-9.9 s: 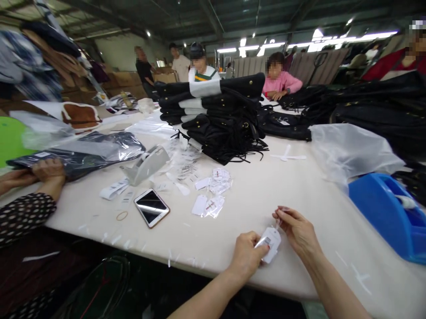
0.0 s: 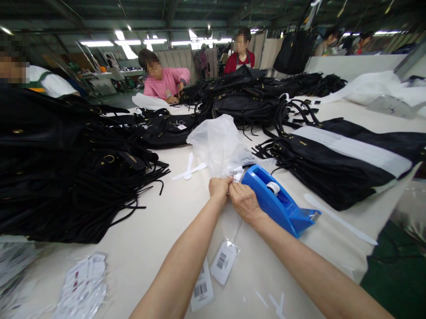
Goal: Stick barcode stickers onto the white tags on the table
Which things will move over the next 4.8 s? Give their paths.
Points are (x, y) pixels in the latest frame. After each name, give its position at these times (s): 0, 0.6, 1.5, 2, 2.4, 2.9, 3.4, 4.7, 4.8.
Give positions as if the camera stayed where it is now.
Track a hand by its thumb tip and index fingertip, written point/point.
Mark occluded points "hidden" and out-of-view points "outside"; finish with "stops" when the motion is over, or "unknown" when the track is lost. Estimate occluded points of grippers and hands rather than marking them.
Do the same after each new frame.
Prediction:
white barcoded tag in clear sleeve: (224, 261) (224, 261) (224, 261) (224, 261) (224, 261) (230, 260) (248, 236) stops
strip of barcode stickers: (201, 284) (201, 284) (201, 284) (201, 284) hidden hidden hidden outside hidden
strip of barcode stickers: (236, 175) (234, 190) (233, 220) (236, 233) (198, 269) (198, 271) (196, 273) (183, 292) (166, 311)
left hand: (233, 179)/(229, 181) (233, 181)/(227, 184) (235, 176)/(232, 172) (225, 181)/(224, 179) (179, 289)/(185, 266) (193, 298)/(199, 274) (190, 298)/(191, 274) (164, 292)/(169, 279) (163, 304)/(167, 284)
right hand: (233, 190)/(229, 185) (233, 202)/(230, 202) (246, 248)/(233, 241) (255, 252)/(240, 244) (205, 297)/(199, 290) (229, 270)/(228, 251) (195, 266)/(211, 253) (179, 285)/(192, 259) (165, 300)/(182, 271)

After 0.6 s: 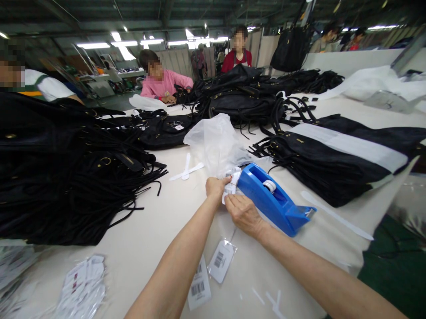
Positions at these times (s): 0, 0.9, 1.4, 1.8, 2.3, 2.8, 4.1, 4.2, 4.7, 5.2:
white barcoded tag in clear sleeve: (222, 261) (222, 261) (222, 261) (222, 261) (227, 258) (244, 234) stops
strip of barcode stickers: (199, 283) (199, 283) (199, 283) hidden hidden hidden outside hidden hidden hidden
strip of barcode stickers: (230, 189) (228, 219) (231, 232) (195, 268) (195, 271) (193, 272) (180, 291) (162, 310) outside outside
left hand: (230, 180)/(224, 184) (232, 175)/(229, 171) (221, 181)/(220, 179) (176, 288)/(182, 266) (191, 297)/(197, 274) (188, 297)/(188, 273) (161, 292)/(166, 279) (160, 304)/(164, 284) outside outside
right hand: (229, 201)/(226, 201) (240, 247)/(228, 240) (249, 250)/(234, 243) (202, 296)/(196, 289) (226, 268)/(224, 250) (193, 266)/(208, 252) (175, 284)/(189, 259) (161, 300)/(178, 270) outside/(127, 314) outside/(141, 316)

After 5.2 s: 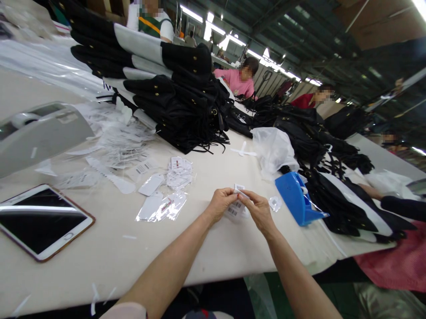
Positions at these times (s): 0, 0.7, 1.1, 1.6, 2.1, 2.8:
strip of barcode stickers: hidden hidden (231, 201) (253, 194) (263, 204) (263, 204)
strip of barcode stickers: (236, 204) (238, 205) (241, 201) (255, 209) (259, 218) (259, 218)
single barcode sticker: hidden (250, 188) (265, 192) (291, 235) (297, 281) (260, 258)
left hand: (242, 196)/(241, 196) (242, 199)/(241, 202) (236, 190)/(233, 192) (246, 208)/(246, 208) (280, 260)/(276, 275) (260, 267)/(264, 287)
right hand: (240, 196)/(237, 192) (256, 184)/(252, 186) (271, 192)/(259, 190) (298, 231)/(281, 209) (300, 263)/(251, 215) (274, 269)/(258, 203)

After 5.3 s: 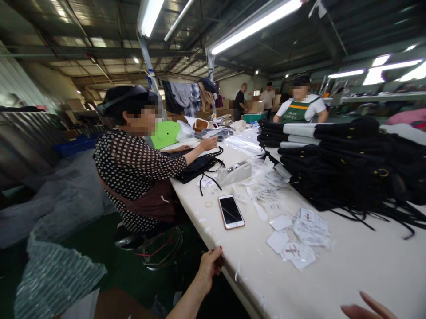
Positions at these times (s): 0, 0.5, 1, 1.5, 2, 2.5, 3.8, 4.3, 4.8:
single barcode sticker: hidden outside outside outside outside outside hidden outside (334, 315)
left hand: (218, 246)/(218, 258) (218, 249)/(217, 255) outside outside outside outside unknown

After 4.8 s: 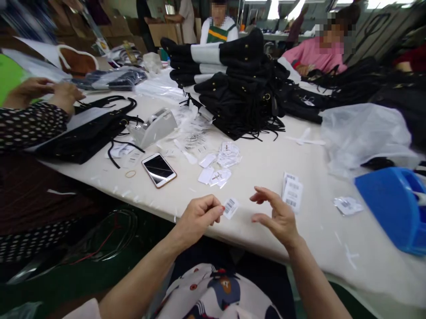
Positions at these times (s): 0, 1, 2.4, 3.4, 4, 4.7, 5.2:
single barcode sticker: (230, 208) (231, 190) (270, 202) (273, 212) (272, 228) (285, 220) (273, 229)
blank white tag in clear sleeve: (207, 160) (207, 160) (207, 159) (203, 157) (250, 196) (252, 206) (257, 211)
left hand: (226, 208)/(222, 218) (231, 210)/(236, 200) (203, 164)/(203, 160) (208, 162)/(202, 161) (234, 198)/(229, 192) (243, 212)/(238, 221) (250, 218)/(246, 226)
right hand: (252, 216)/(256, 189) (245, 203)/(241, 200) (276, 208)/(276, 208) (277, 216)/(277, 215) (278, 226)/(276, 225) (288, 223)/(286, 220) (277, 228)/(274, 228)

